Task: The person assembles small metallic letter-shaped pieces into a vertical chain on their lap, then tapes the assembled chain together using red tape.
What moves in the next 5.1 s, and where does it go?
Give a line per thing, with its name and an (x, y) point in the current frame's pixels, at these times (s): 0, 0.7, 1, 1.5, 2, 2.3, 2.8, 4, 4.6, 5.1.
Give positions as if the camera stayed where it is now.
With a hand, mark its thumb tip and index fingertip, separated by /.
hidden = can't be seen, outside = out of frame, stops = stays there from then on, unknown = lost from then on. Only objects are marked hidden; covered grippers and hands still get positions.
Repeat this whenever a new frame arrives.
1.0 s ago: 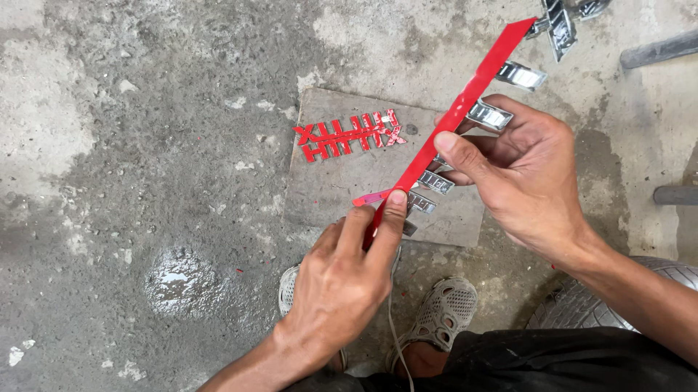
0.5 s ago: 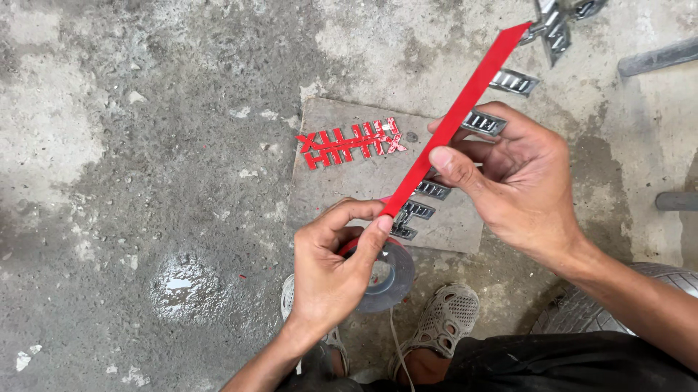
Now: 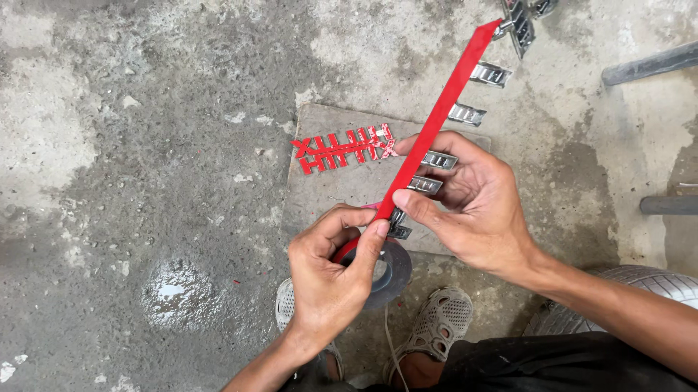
chrome HILUX letter emblem: (454, 126) (474, 120) (479, 120) (481, 118) (467, 123) (470, 125) (483, 127) (446, 161) (434, 160) (441, 171)
roll of red-backed double-sided tape: (374, 271) (369, 280) (368, 284) (376, 280) (381, 266) (375, 262) (371, 260) (348, 179) (347, 187) (347, 187)
pink utility knife: (372, 207) (372, 207) (372, 207) (372, 207) (372, 207) (372, 207) (372, 207) (372, 207) (385, 210) (351, 251)
left hand: (382, 226)/(381, 220) (368, 227)/(366, 232) (362, 228)/(362, 236) (369, 228)/(366, 232) (367, 225)/(363, 222) (364, 227)/(357, 221) (366, 234)/(362, 228) (394, 171)/(415, 153) (412, 184)/(411, 163) (380, 226)/(379, 208)
right hand: (399, 200)/(401, 152) (403, 188)/(411, 138) (403, 188)/(413, 137) (406, 189)/(421, 136) (385, 214)/(389, 157) (409, 185)/(399, 167) (470, 135)/(469, 114) (467, 159)/(468, 150) (455, 159)/(452, 147) (396, 173)/(394, 161)

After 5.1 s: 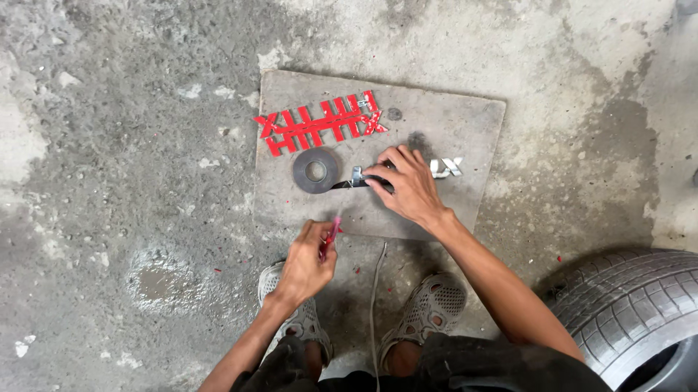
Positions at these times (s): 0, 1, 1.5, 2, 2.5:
chrome HILUX letter emblem: (406, 173) (398, 215) stops
pink utility knife: (330, 236) (342, 213) (345, 213) (348, 215) (342, 221)
left hand: (337, 235)/(338, 212) (341, 216)/(343, 196) (338, 220)/(346, 188) (335, 228)/(344, 191) (332, 234)/(339, 198)
right hand: (351, 176)/(347, 162) (348, 194)/(352, 189) (350, 191)/(356, 188) (347, 189)/(357, 191) (347, 193)/(358, 195)

